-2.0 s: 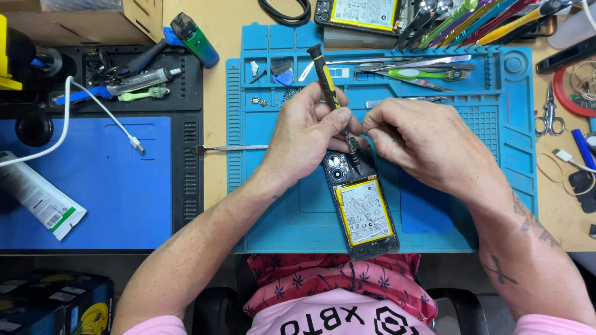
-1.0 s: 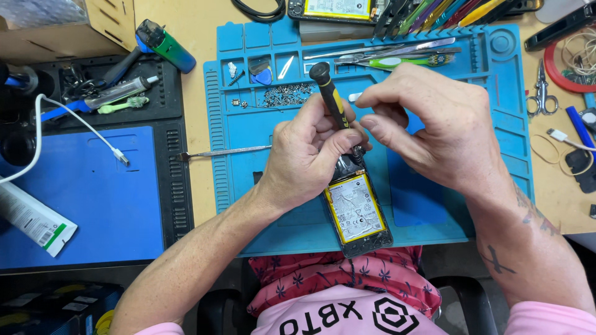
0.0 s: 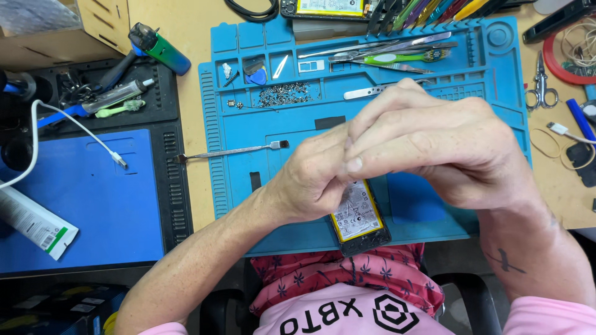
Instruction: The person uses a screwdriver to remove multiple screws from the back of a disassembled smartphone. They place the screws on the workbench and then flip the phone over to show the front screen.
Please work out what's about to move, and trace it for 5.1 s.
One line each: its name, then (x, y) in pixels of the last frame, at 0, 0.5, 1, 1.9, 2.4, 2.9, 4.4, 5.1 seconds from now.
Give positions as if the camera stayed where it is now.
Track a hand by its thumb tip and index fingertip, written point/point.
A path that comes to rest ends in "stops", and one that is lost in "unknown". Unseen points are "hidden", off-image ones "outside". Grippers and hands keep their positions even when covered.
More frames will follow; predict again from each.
black and yellow precision screwdriver: (338, 135) (345, 160) (351, 142) (334, 112) (340, 118) (340, 120) (327, 129) (333, 132)
smartphone with back cover removed: (356, 210) (356, 210) (356, 210) (344, 200) stops
left hand: (370, 165)/(388, 156) (384, 174)/(366, 157) (370, 154)/(371, 142) (349, 114)/(339, 103) (352, 120)/(343, 108) (351, 120)/(339, 106) (337, 127)/(336, 116) (341, 128)/(337, 116)
right hand: (401, 151)/(358, 168) (385, 158)/(354, 161) (395, 138)/(348, 92) (351, 234)/(363, 205) (348, 237)/(366, 208) stops

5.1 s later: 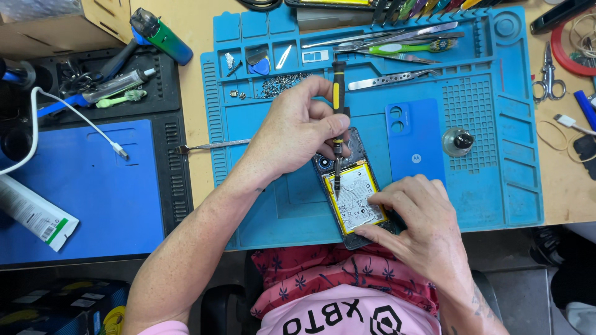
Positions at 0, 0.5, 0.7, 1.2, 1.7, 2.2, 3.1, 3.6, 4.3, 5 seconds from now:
black and yellow precision screwdriver: (339, 121) (342, 114) (341, 122) (340, 120) (340, 124) (319, 87) (339, 126) (341, 124) (339, 125) (318, 101)
left hand: (347, 117)/(343, 105) (350, 120)/(348, 105) (348, 122)/(345, 109) (349, 121)/(346, 107) (348, 121)/(344, 106) (328, 93)/(319, 74) (346, 126)/(345, 113) (347, 122)/(345, 110) (347, 121)/(344, 109) (326, 96)/(321, 80)

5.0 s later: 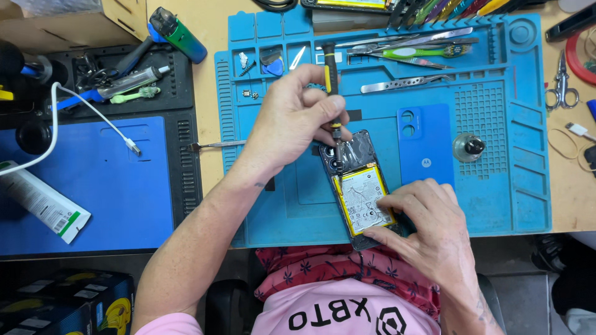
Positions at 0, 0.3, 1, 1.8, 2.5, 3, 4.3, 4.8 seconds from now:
black and yellow precision screwdriver: (333, 102) (340, 103) (334, 104) (326, 100) (333, 103) (331, 100) (320, 97) (325, 98)
left hand: (342, 98)/(337, 82) (348, 103)/(342, 85) (335, 104)/(345, 90) (336, 102)/(328, 81) (343, 98)/(330, 75) (342, 97)/(330, 77) (331, 91)/(326, 79) (330, 91)/(321, 70)

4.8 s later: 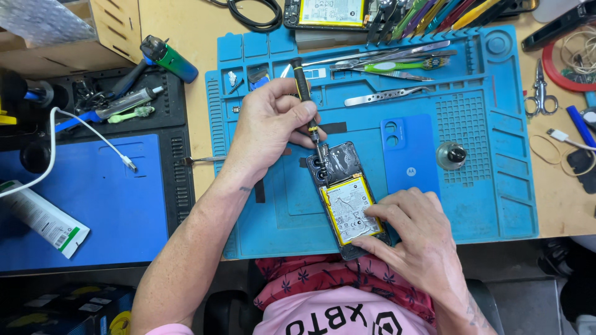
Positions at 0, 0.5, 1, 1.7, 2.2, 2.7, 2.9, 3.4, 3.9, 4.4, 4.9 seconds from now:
black and yellow precision screwdriver: (308, 112) (301, 115) (322, 165) (272, 202) (286, 200) (292, 197) (292, 198) (291, 197) (290, 200) (297, 244) (311, 128)
smartphone with back cover removed: (347, 201) (349, 201) (352, 206) (343, 194) (387, 176) (388, 184) (387, 184) (394, 184) (397, 184) (409, 176) (421, 172)
left hand: (312, 106)/(305, 85) (306, 103)/(315, 88) (321, 187)/(329, 151) (272, 197)/(268, 189) (293, 200)/(282, 189) (294, 202)/(288, 186) (296, 202)/(289, 185) (293, 200)/(285, 187) (292, 202)/(285, 191) (311, 250)/(282, 221) (299, 130)/(297, 134)
right hand: (351, 241)/(368, 212) (349, 239)/(367, 204) (323, 259)/(345, 198) (345, 223)/(353, 168) (394, 178)/(393, 137) (402, 187)/(398, 145) (403, 187)/(399, 144) (413, 185)/(406, 144) (414, 187)/(407, 143) (420, 176)/(424, 133) (437, 168)/(440, 128)

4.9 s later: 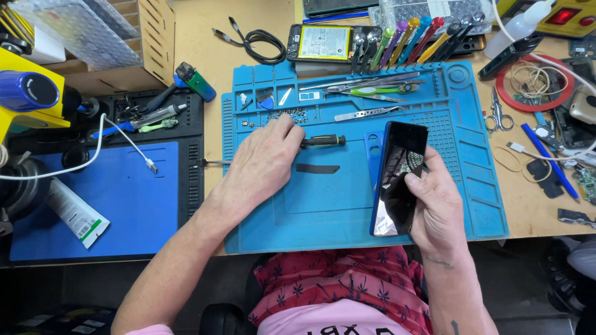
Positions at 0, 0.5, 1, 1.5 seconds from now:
black and yellow precision screwdriver: (305, 141) (296, 142) (291, 142) (291, 142)
smartphone with back cover removed: (399, 179) (400, 179) (398, 180) (386, 184)
thin double-ended metal brush tool: (219, 163) (219, 163) (255, 170) (204, 177)
left hand: (295, 142)/(293, 146) (284, 141)/(282, 140) (244, 171)/(240, 171) (197, 186)/(195, 205)
right hand: (411, 173)/(413, 142) (411, 174)/(414, 141) (409, 177)/(411, 146) (396, 182)/(405, 149)

